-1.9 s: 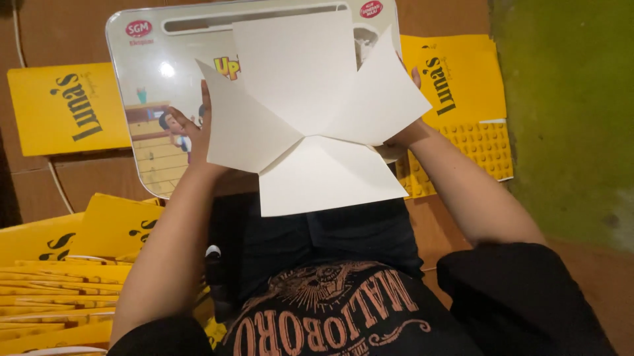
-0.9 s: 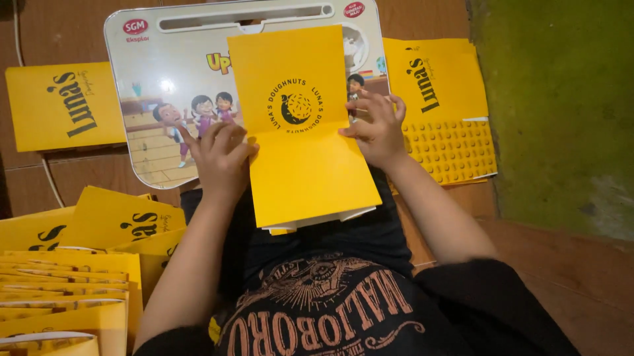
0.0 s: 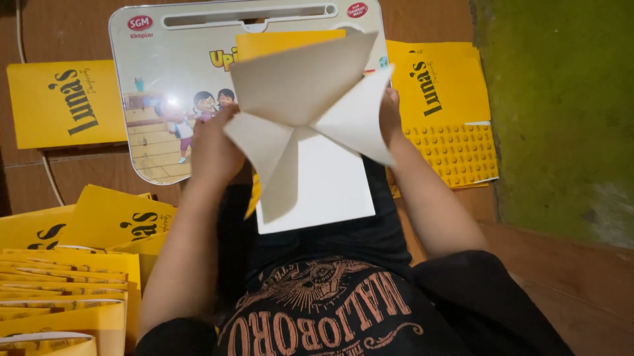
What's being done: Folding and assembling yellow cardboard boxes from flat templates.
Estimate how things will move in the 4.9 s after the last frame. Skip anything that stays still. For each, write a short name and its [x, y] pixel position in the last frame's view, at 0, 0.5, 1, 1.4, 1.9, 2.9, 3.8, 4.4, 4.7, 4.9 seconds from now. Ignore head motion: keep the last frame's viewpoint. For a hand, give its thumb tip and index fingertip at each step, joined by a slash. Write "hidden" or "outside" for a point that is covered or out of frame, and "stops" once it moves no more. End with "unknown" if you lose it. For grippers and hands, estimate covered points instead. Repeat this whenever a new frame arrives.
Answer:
yellow Luna's cardboard box: [305, 131] [311, 125] [303, 125] [300, 119] [299, 124] [297, 124] [296, 120] [297, 117] stops
left hand: [246, 136]/[243, 115] [335, 130]/[309, 89] [306, 129]/[291, 92] [320, 136]/[286, 85] [305, 124]/[282, 81] [312, 121]/[281, 82] [292, 108]/[278, 81] [308, 152]/[276, 118] [309, 152]/[282, 120] [307, 153]/[292, 121]
right hand: [361, 96]/[366, 87] [333, 113]/[356, 83] [309, 80]/[306, 31] [309, 78]/[321, 48] [301, 92]/[311, 63] [310, 45]/[332, 9] [318, 123]/[317, 97] [284, 112]/[308, 60] [256, 83]/[295, 33] [249, 80]/[294, 31]

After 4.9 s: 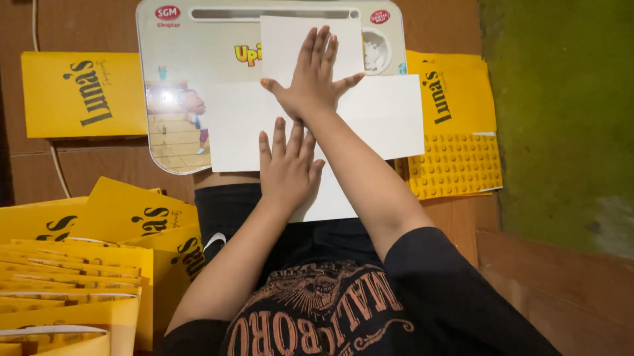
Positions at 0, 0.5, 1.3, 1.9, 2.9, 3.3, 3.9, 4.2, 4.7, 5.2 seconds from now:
yellow Luna's cardboard box: [313, 121] [319, 127] [316, 128] [319, 133] [314, 134] [310, 130] [309, 129] [308, 126] stops
left hand: [321, 162]/[308, 128] [318, 166]/[305, 130] [278, 171]/[244, 138] [356, 137]/[349, 105] [367, 147]/[351, 109] [329, 118]/[333, 105] [365, 119]/[362, 92] [363, 121]/[363, 91] [367, 117]/[361, 84] [368, 116]/[361, 82]
right hand: [265, 81]/[316, 33] [306, 117]/[313, 69] [308, 128]/[310, 83] [379, 91]/[376, 76] [365, 159]/[379, 139] [340, 162]/[332, 144] [337, 174]/[343, 172] [357, 148]/[378, 101] [364, 165]/[371, 113] [379, 168]/[377, 162]

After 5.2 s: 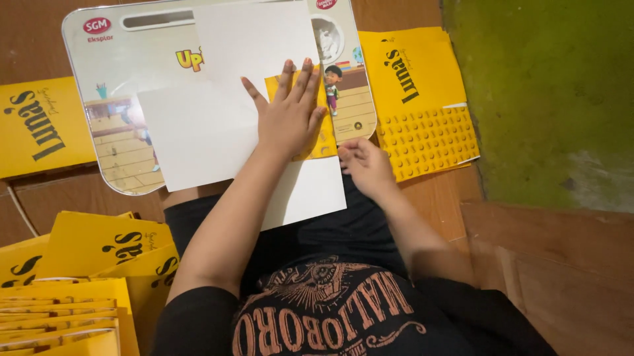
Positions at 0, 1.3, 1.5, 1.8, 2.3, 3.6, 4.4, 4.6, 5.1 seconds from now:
yellow Luna's cardboard box: [267, 119] [257, 92] [255, 90] [253, 93] [256, 88] [259, 88] [263, 87] [259, 80] [262, 90]
left hand: [324, 103]/[313, 70] [319, 84]/[306, 45] [317, 82]/[306, 44] [298, 86]/[280, 53] [304, 150]/[280, 110] [286, 160]/[275, 120] [287, 161]/[272, 116] [286, 158]/[272, 113] [289, 167]/[273, 121]
right hand: [345, 153]/[342, 148] [328, 127]/[340, 99] [336, 95]/[337, 77] [282, 120]/[297, 63] [274, 69]/[297, 23] [252, 73]/[265, 84] [201, 66]/outside [196, 52]/outside [222, 10]/outside

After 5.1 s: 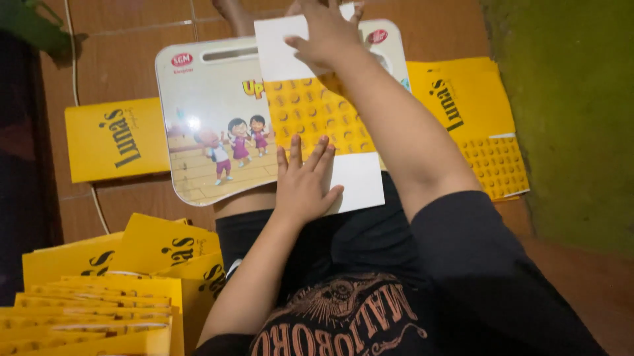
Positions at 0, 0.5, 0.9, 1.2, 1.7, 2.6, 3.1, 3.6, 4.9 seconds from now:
yellow Luna's cardboard box: [320, 117] [325, 121] [321, 121] [321, 126] [323, 125] [317, 131] [313, 108] [314, 104] [327, 108]
left hand: [339, 190]/[328, 146] [342, 192]/[333, 149] [305, 109]/[288, 81] [307, 111]/[289, 84] [308, 107]/[283, 78] [311, 112]/[285, 84] [322, 119]/[322, 100] [337, 115]/[318, 91] [274, 106]/[258, 106]
right hand: [292, 46]/[293, 22] [324, 121]/[317, 114] [320, 120]/[325, 100] [299, 100]/[302, 54] [275, 55]/[296, 17] [327, 207]/[333, 140] [341, 148]/[340, 137] [326, 124]/[333, 102] [302, 183]/[294, 136]

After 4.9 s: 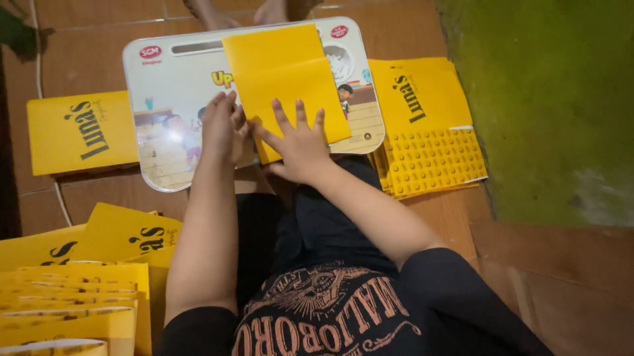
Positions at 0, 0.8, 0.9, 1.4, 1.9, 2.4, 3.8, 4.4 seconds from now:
yellow Luna's cardboard box: [287, 93] [322, 103] [298, 98] outside outside outside hidden hidden
left hand: [231, 91]/[218, 93] [283, 132]/[252, 113] [267, 133]/[246, 119] outside outside outside [432, 112]/[437, 75] [411, 88]/[406, 72]
right hand: [266, 169]/[255, 122] [375, 128]/[381, 119] [357, 129]/[363, 113] [34, 278]/outside outside outside [450, 146]/[469, 142] [447, 185]/[474, 196]

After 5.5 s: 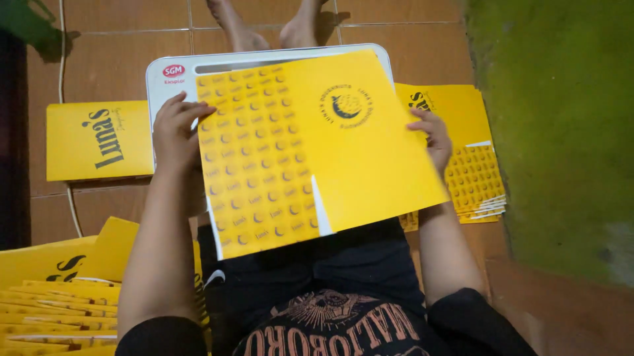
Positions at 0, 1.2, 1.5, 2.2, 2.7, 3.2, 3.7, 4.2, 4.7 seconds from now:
yellow Luna's cardboard box: [315, 150] [302, 112] [298, 118] [299, 120] [297, 118] [304, 113] [318, 113] [337, 116] [293, 106]
left hand: [210, 120]/[212, 111] [300, 196]/[277, 155] [290, 188]/[278, 166] [290, 195]/[273, 168] [290, 195]/[272, 168] [279, 169]/[286, 155] [228, 145]/[245, 107] [277, 144]/[283, 112] [222, 164]/[226, 155]
right hand: [402, 135]/[406, 130] [320, 197]/[315, 165] [321, 188]/[321, 179] [321, 190]/[323, 184] [320, 185]/[319, 180] [322, 186]/[336, 178] [359, 160]/[401, 137] [388, 140]/[411, 113] [405, 137]/[396, 120]

